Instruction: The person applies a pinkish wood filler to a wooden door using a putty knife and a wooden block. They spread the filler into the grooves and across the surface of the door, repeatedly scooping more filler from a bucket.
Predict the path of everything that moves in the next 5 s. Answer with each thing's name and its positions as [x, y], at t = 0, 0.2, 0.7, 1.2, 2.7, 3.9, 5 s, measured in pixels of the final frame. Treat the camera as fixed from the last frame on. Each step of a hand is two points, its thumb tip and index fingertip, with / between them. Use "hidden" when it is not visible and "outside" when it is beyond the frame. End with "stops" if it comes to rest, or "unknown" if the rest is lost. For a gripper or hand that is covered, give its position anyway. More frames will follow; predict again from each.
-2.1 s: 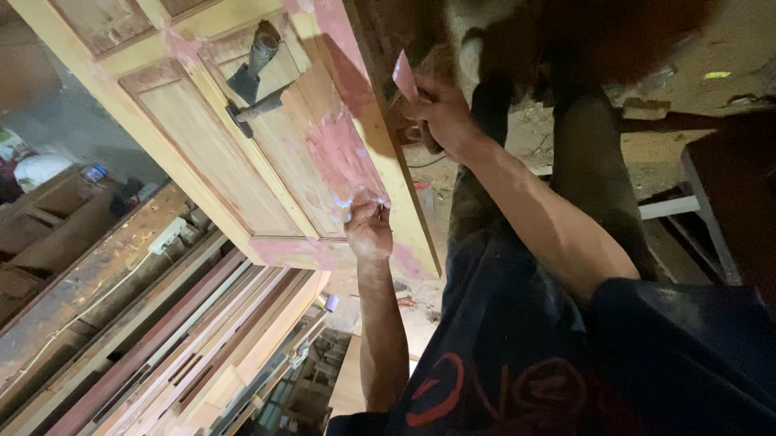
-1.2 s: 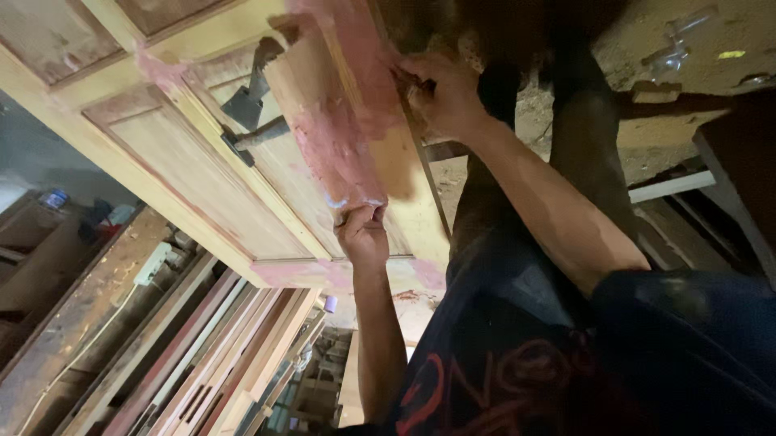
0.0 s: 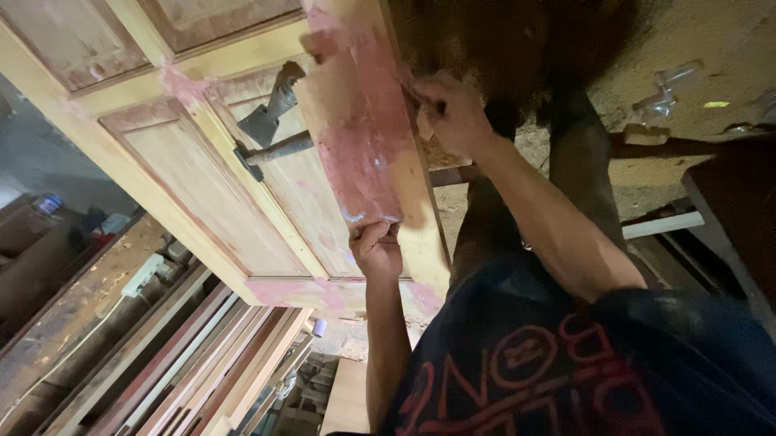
wooden board smeared with pink filler: [349, 143] [365, 134] [363, 154] [377, 146] [373, 145] [362, 147] [348, 123]
putty knife with pink-coated blade: [412, 87] [430, 152] [437, 103] [430, 135] outside [434, 43] outside
left hand: [382, 223]/[369, 213] [389, 222]/[376, 209] [394, 232]/[386, 225] [409, 221]/[399, 211] [409, 222]/[399, 211] [400, 211]/[412, 220] [416, 151]/[407, 149]
right hand: [431, 108]/[416, 88] [445, 163]/[424, 146] [444, 140]/[418, 90] [446, 154]/[426, 123] [447, 33]/outside [461, 78]/[428, 37] outside

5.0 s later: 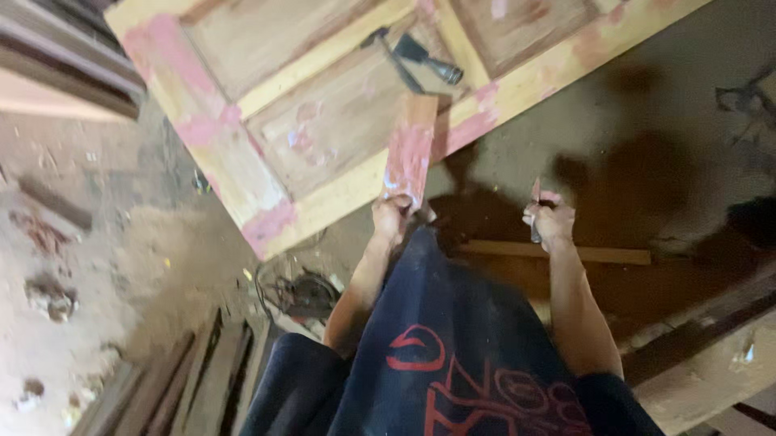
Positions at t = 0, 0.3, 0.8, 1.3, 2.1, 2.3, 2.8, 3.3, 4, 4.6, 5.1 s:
wooden board smeared with pink filler: [411, 150] [381, 170] [377, 174] [377, 164] [389, 160] [388, 165] [396, 157] [411, 149] [385, 154] [397, 162] [386, 166]
putty knife with pink-coated blade: [536, 206] [509, 223] [480, 198] [457, 186] [442, 198] [451, 226] [442, 213] [480, 179] [459, 182] [433, 189] [450, 183]
left hand: [406, 197]/[405, 191] [380, 222]/[376, 215] [361, 228]/[361, 224] [347, 210]/[346, 208] [350, 215]/[359, 216] [357, 213]/[359, 214] [363, 210]/[366, 213] [379, 195]/[379, 192] [356, 207]/[357, 208] [360, 209]/[365, 206] [350, 207]/[350, 202]
right hand: [532, 205]/[536, 195] [502, 217]/[509, 215] [474, 209]/[483, 195] [449, 204]/[460, 182] [446, 198]/[446, 208] [459, 218]/[458, 222] [440, 214]/[445, 217] [476, 196]/[487, 175] [457, 198]/[459, 175] [412, 201]/[428, 189] [440, 195]/[448, 186]

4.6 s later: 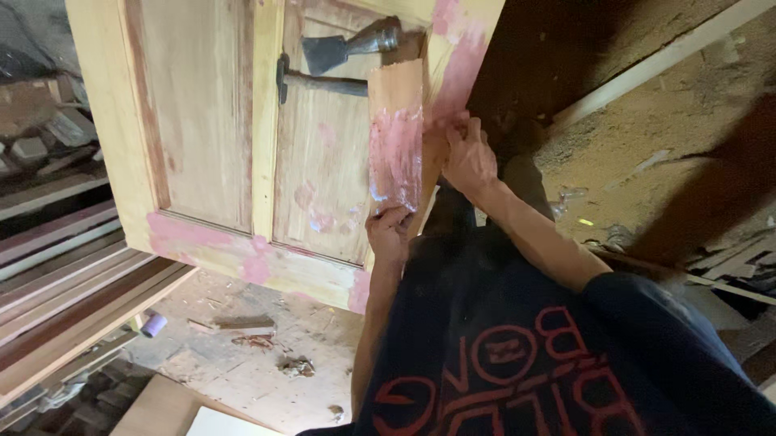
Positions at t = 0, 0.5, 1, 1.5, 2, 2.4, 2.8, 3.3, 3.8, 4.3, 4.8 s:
wooden board smeared with pink filler: [395, 137] [390, 148] [416, 108] [411, 86] [416, 93] [374, 116] [381, 161] [392, 179] [391, 170] [399, 166] [409, 153]
putty knife with pink-coated blade: [453, 128] [468, 96] [467, 124] [433, 165] [442, 138] [481, 93] [475, 18] [468, 44] [502, 35] outside [491, 24]
left hand: [402, 212]/[403, 206] [393, 217]/[389, 213] [414, 190]/[413, 177] [418, 176]/[411, 152] [429, 172]/[414, 144] [394, 179]/[393, 165] [420, 203]/[403, 190] [437, 216]/[420, 210] [432, 211]/[414, 203] [439, 206]/[420, 196] [434, 213]/[426, 200]
right hand: [442, 160]/[448, 131] [467, 120]/[468, 99] [472, 137]/[468, 116] [418, 173]/[410, 154] [431, 142]/[426, 132] [468, 78]/[465, 60] [496, 35]/[473, 21] [484, 55]/[462, 45] [521, 50]/[496, 31] [545, 2]/outside [492, 42]/[488, 22]

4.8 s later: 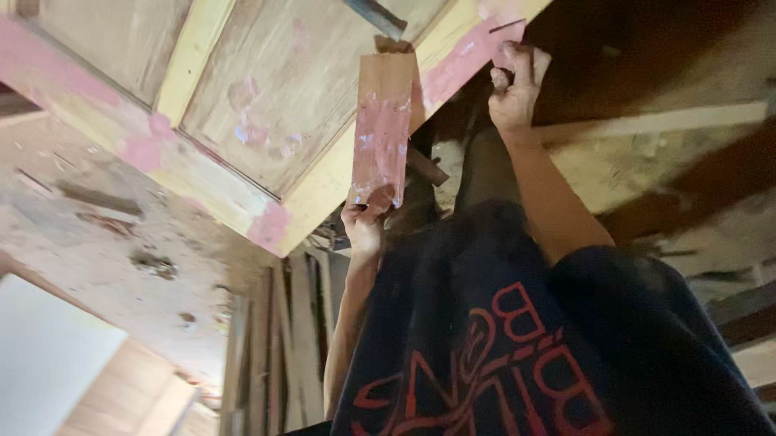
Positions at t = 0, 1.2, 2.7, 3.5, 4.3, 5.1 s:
wooden board smeared with pink filler: [382, 133] [356, 119] [350, 109] [350, 105] [327, 111] [299, 66]
putty knife with pink-coated blade: [506, 51] [459, 99] [461, 96] [478, 70] [531, 18] [371, 80]
left hand: [381, 199]/[379, 185] [350, 192]/[350, 180] [343, 184]/[341, 173] [343, 180]/[344, 172] [336, 180]/[331, 162] [350, 141]/[340, 112]
right hand: [498, 66]/[505, 48] [451, 113]/[457, 87] [451, 117]/[457, 92] [471, 97]/[474, 74] [528, 51]/[532, 20] [381, 91]/[353, 75]

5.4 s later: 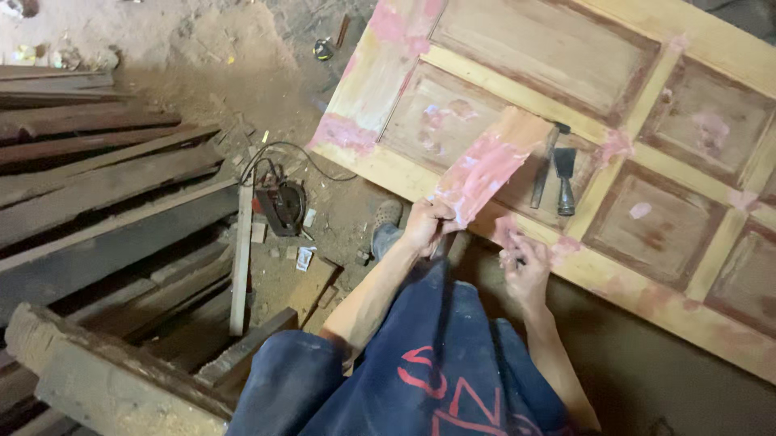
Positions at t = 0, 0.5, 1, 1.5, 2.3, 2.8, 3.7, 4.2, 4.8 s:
wooden board smeared with pink filler: [487, 167] [416, 145] [313, 151] [332, 140] [338, 122] [323, 126] [333, 116] [323, 120] [327, 114]
putty knife with pink-coated blade: [510, 239] [444, 226] [434, 123] [412, 138] [430, 106] [423, 135] [417, 100] [407, 105] [407, 78]
left hand: [452, 214]/[461, 202] [390, 192]/[390, 191] [305, 193]/[303, 177] [319, 180]/[317, 166] [325, 160]/[324, 146] [312, 165]/[310, 151] [322, 156]/[321, 147] [315, 160]/[312, 148] [317, 154]/[316, 140]
right hand: [506, 250]/[512, 231] [447, 230]/[443, 219] [436, 132]/[435, 122] [418, 143]/[413, 135] [433, 126]/[434, 100] [423, 135]/[427, 134] [412, 109]/[418, 98] [401, 116]/[412, 105] [398, 78]/[399, 70]

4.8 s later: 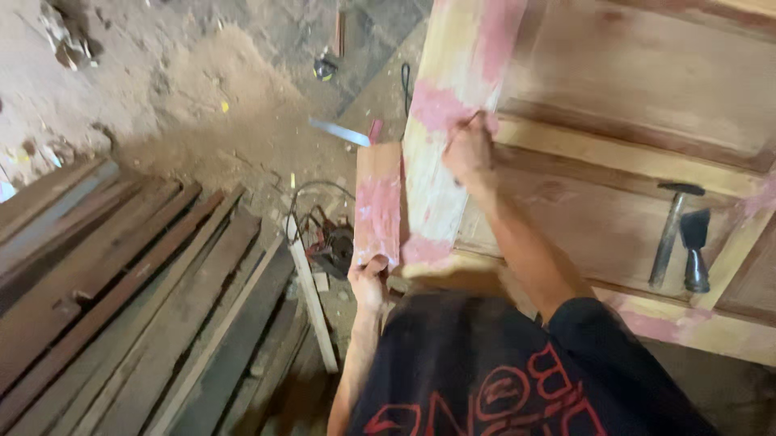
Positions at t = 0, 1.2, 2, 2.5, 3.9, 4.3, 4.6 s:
wooden board smeared with pink filler: [378, 206] [554, 292] [595, 338] [707, 363] outside outside outside
putty knife with pink-coated blade: [463, 133] [583, 378] [614, 428] outside outside outside outside
left hand: [382, 260]/[375, 243] [516, 320]/[519, 312] [546, 360]/[551, 349] [659, 391]/[661, 381] outside outside/[770, 245] outside/[765, 244]
right hand: [451, 137]/[449, 123] [584, 374]/[578, 368] [614, 432]/[625, 425] outside outside outside outside

